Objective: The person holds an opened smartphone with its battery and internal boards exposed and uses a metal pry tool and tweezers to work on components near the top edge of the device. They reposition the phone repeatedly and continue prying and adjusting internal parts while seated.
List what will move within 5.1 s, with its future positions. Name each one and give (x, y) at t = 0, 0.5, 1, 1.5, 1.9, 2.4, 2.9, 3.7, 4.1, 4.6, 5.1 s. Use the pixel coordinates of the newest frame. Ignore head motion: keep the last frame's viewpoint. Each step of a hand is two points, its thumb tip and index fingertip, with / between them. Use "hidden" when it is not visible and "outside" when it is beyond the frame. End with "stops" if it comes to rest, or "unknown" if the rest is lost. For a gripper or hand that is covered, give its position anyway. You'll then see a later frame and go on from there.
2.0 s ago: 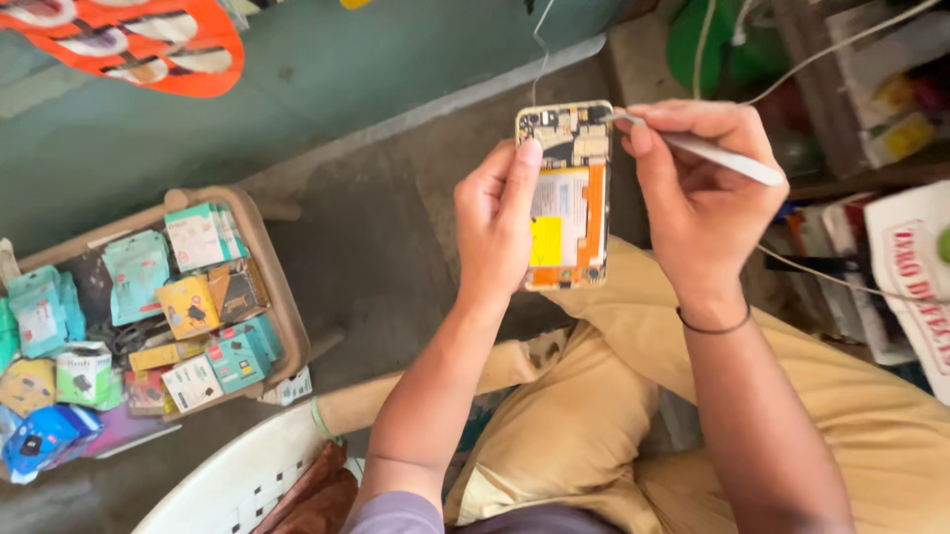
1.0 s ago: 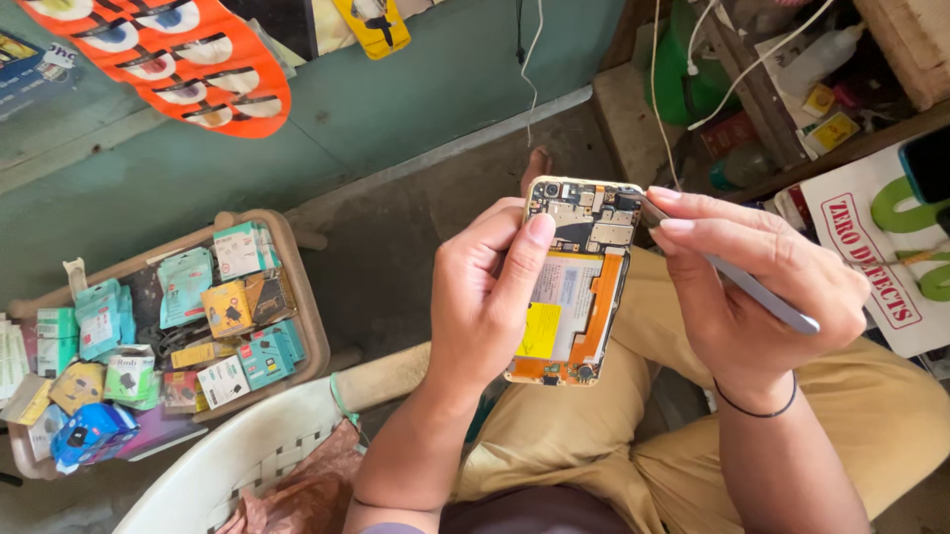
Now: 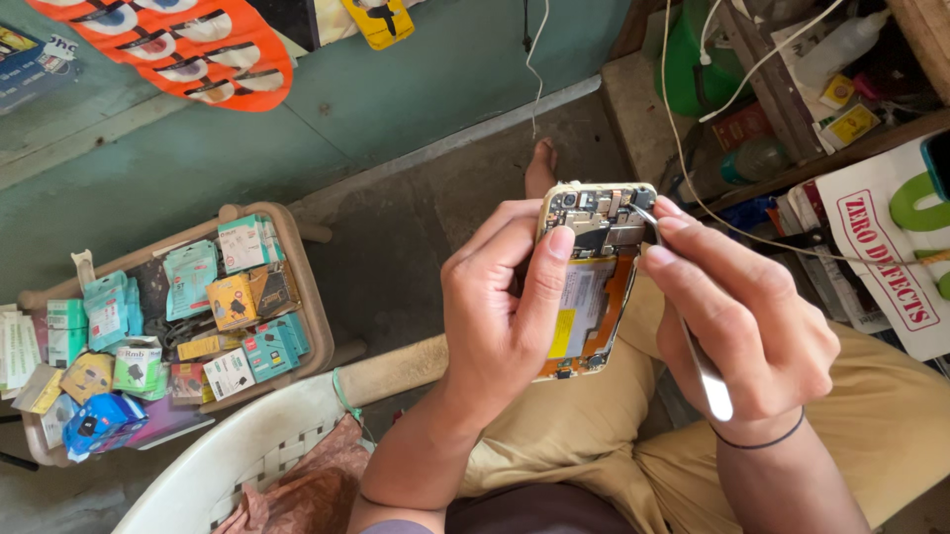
opened smartphone with exposed battery: (588, 282) (597, 285) (601, 289) (591, 292) (584, 291) (583, 287) (595, 290) (622, 301) (619, 303) (620, 298) (630, 300)
curved metal tweezers: (684, 320) (692, 334) (718, 338) (706, 337) (687, 332) (686, 312) hidden hidden hidden hidden hidden
left hand: (558, 229)/(575, 220) (568, 238)/(581, 224) (570, 244)/(587, 230) (562, 241)/(579, 227) (553, 240)/(573, 233) (553, 234)/(571, 241) (568, 238)/(587, 245) (595, 255)/(609, 265) (594, 257)/(608, 267) (595, 254)/(606, 266) (607, 255)/(620, 262)
right hand: (671, 243)/(659, 246) (678, 251)/(664, 255) (702, 254)/(689, 255) (682, 248)/(676, 261) (678, 254)/(656, 258) (676, 248)/(658, 243) (818, 392)/(817, 376) outside unknown

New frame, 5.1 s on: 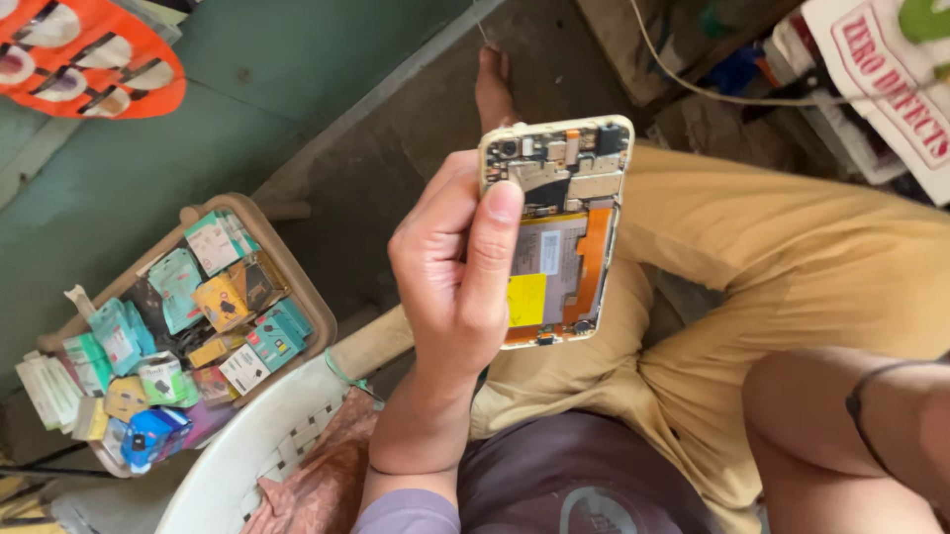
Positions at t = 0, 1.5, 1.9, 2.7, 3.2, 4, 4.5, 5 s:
opened smartphone with exposed battery: (549, 233) (545, 253) (551, 261) (569, 288) (575, 291) (574, 293) (571, 293) (569, 305)
curved metal tweezers: hidden (741, 145) (746, 156) (807, 195) (808, 198) (800, 206) (787, 198) (765, 220)
left hand: (506, 187)/(533, 188) (497, 209)/(524, 200) (504, 222)/(527, 214) (518, 254)/(541, 234) (524, 259)/(547, 236) (526, 258)/(548, 234) (522, 248)/(546, 231) (523, 263)/(548, 244)
right hand: outside/(913, 375) (650, 156)/(686, 128) (668, 173)/(696, 143) (721, 202)/(751, 180) (725, 203)/(760, 181) (715, 195)/(747, 185) (715, 221)/(737, 195) (719, 243)/(720, 216)

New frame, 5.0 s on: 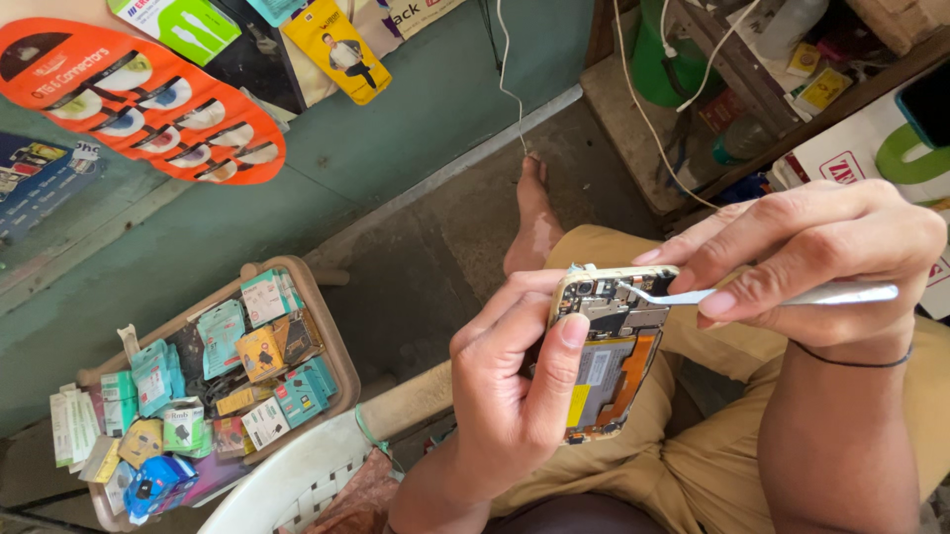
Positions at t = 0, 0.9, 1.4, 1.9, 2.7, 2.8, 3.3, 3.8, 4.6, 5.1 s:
opened smartphone with exposed battery: (610, 352) (613, 358) (614, 361) (612, 363) (618, 371) (618, 372) (619, 373) (616, 376) stops
curved metal tweezers: (760, 295) (769, 307) (777, 310) (778, 310) (790, 319) (790, 319) (790, 321) (791, 329) (787, 331) outside
left hand: (576, 314)/(594, 304) (584, 330)/(596, 312) (585, 334)/(595, 318) (583, 332)/(592, 318) (586, 342)/(595, 327) (586, 342)/(595, 327) (588, 342)/(596, 327) (584, 343)/(592, 329) (579, 343)/(589, 318) (579, 346)/(588, 329)
right hand: (727, 310)/(727, 290) (743, 315)/(733, 310) (751, 322)/(744, 316) (746, 323)/(746, 319) (746, 324)/(754, 327) (748, 326)/(755, 328) (748, 331)/(755, 332) (742, 340)/(750, 340) (733, 358)/(746, 339) outside

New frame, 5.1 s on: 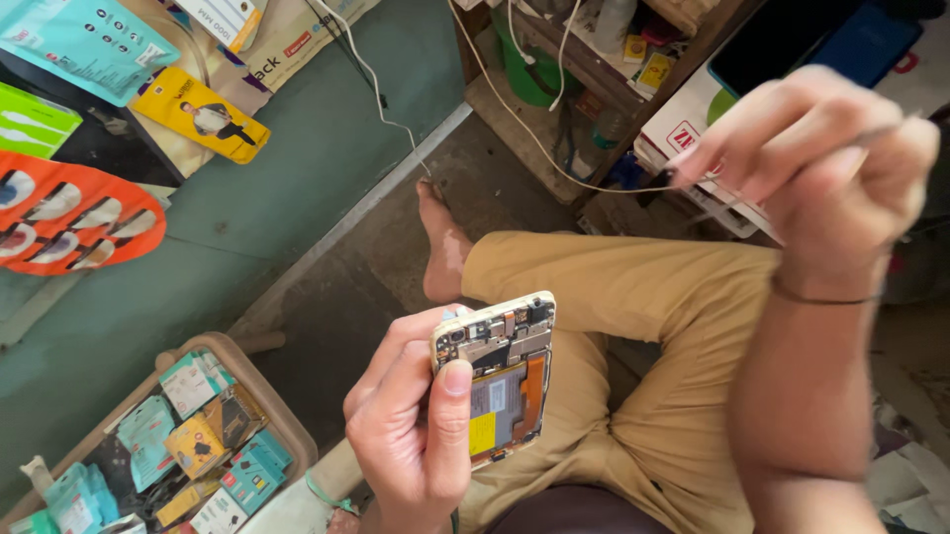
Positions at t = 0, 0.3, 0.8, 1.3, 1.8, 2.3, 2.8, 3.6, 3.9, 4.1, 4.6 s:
opened smartphone with exposed battery: (496, 381) (493, 381) (483, 366) (479, 370) (481, 364) (478, 363) (484, 365) (482, 382) (492, 373) (514, 376) (536, 382)
curved metal tweezers: (809, 160) hidden hidden hidden (836, 113) (879, 92) (829, 89) (868, 133) (854, 200) (844, 247) (817, 373)
black smartphone with lit call screen: (864, 47) (864, 47) (864, 47) (864, 47) (864, 47) (864, 47) (838, 66) (866, 96) (868, 142) (831, 263) (731, 328)
left hand: (458, 360)/(469, 340) (456, 359)/(471, 345) (446, 343)/(460, 326) (442, 349)/(455, 332) (443, 347)/(458, 330) (441, 343)/(455, 328) (449, 344)/(459, 325) (445, 363)/(458, 344) (452, 354)/(469, 341) (473, 352)/(494, 335) (487, 349)/(513, 338)
right hand: (814, 172)/(753, 192) (840, 101)/(824, 91) (815, 123)/(811, 80) (820, 126)/(815, 78) (818, 118)/(814, 62) (842, 101)/(867, 58) (740, 110)/(924, 26) (785, 139)/(901, 114) (819, 214)/(870, 189) (804, 346)/(817, 286) (756, 396)/(786, 295)

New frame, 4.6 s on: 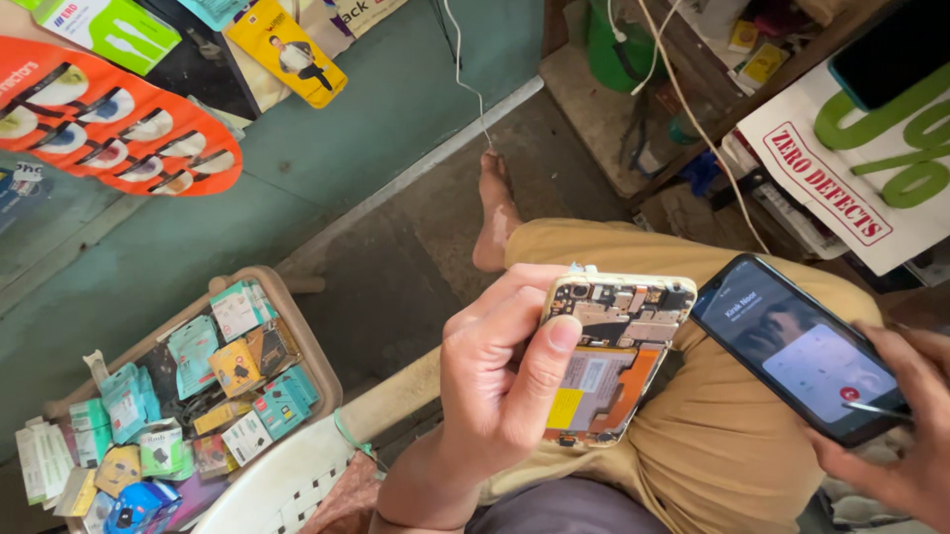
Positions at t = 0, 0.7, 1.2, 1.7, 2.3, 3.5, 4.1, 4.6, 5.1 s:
opened smartphone with exposed battery: (609, 359) (614, 339) (611, 335) stops
curved metal tweezers: (888, 412) (868, 438) (874, 418) (890, 422) hidden (731, 413) (710, 368) (729, 360) (770, 355)
black smartphone with lit call screen: (802, 349) (792, 364) (830, 332) (822, 340) (824, 340) (832, 312) stops
left hand: (565, 316)/(589, 312) (572, 298)/(596, 296) (569, 293)/(591, 299) (571, 292)/(595, 291) (572, 296)/(595, 294) (572, 298)/(595, 293) (569, 296)/(588, 289) (575, 297)/(591, 293) (582, 303)/(596, 296)
right hand: (809, 424)/(870, 325) (777, 439)/(868, 368) (765, 410)/(843, 378) (865, 394)/(794, 383) (869, 395)/(805, 392) (674, 365)/(711, 355) (668, 316)/(690, 304) (672, 301)/(698, 294) (692, 297)/(714, 294)

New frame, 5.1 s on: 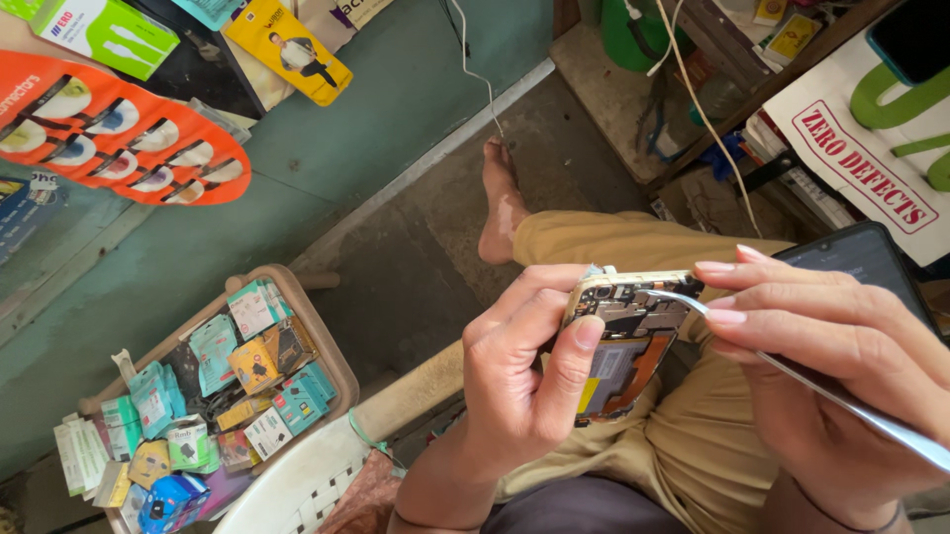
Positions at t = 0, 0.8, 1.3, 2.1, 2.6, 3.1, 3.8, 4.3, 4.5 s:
curved metal tweezers: (802, 375) (811, 379) (811, 374) (779, 362) (786, 350) (775, 329) (765, 336) (762, 344) (763, 349)
right hand: (713, 308)/(738, 306) (727, 322)/(746, 302) (742, 320)/(763, 309) (714, 345)/(728, 320) (731, 343)/(737, 326) (736, 334)/(729, 325) (718, 332)/(722, 321) (714, 334)/(727, 324) (711, 339)/(725, 329)

